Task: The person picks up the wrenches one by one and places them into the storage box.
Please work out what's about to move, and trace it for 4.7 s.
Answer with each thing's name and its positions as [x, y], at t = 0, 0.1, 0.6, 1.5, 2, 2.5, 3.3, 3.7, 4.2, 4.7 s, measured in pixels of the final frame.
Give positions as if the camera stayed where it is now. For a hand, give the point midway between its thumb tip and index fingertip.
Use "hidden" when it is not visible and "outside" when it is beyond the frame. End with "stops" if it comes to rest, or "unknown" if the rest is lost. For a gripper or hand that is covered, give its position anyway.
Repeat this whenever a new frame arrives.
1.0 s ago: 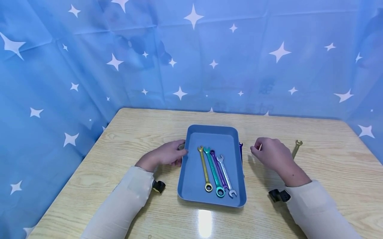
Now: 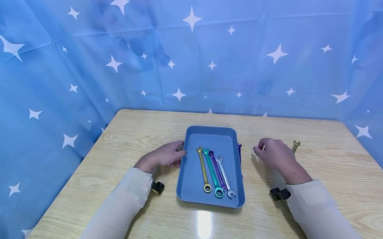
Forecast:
right hand: [262, 152] [262, 152] [265, 152] [272, 149] [280, 148] [283, 151] [283, 160] [286, 161] [290, 162] [294, 165]

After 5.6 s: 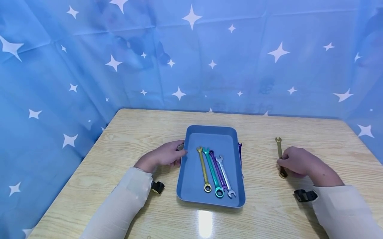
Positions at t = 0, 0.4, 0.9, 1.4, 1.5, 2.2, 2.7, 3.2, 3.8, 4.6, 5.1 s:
gold combination wrench: [281, 157] [279, 159] [280, 159] [281, 159] [281, 158] [276, 159] [273, 157] [272, 157] [270, 157] stops
right hand: [287, 166] [286, 168] [286, 168] [285, 167] [286, 167] [281, 167] [278, 165] [276, 165] stops

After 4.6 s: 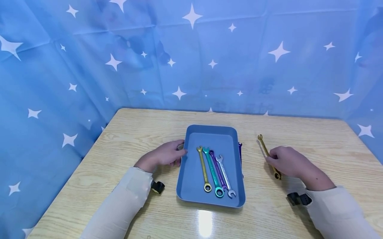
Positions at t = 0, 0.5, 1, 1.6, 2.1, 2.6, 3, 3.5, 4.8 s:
gold combination wrench: [269, 157] [268, 156] [266, 156] [262, 154] [260, 154] [259, 155] [257, 156] [256, 156] [253, 158]
right hand: [275, 163] [274, 163] [272, 162] [270, 160] [267, 161] [265, 161] [264, 163] [263, 163] [260, 165]

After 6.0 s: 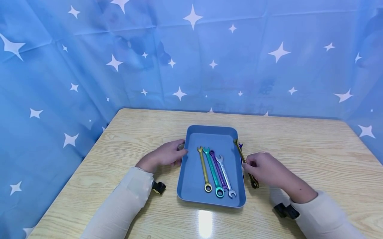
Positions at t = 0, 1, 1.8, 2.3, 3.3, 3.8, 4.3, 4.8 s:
gold combination wrench: [245, 163] [238, 164] [236, 166] [234, 164] [227, 165] [227, 165] stops
right hand: [253, 170] [245, 170] [245, 170] [243, 168] [236, 168] [234, 170] [233, 168] [232, 165]

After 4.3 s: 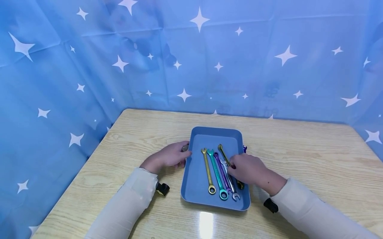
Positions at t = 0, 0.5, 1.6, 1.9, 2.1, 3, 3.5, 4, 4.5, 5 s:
right hand: [237, 171] [236, 168] [244, 163] [248, 163] [248, 164] [252, 164] [251, 164] [251, 165] stops

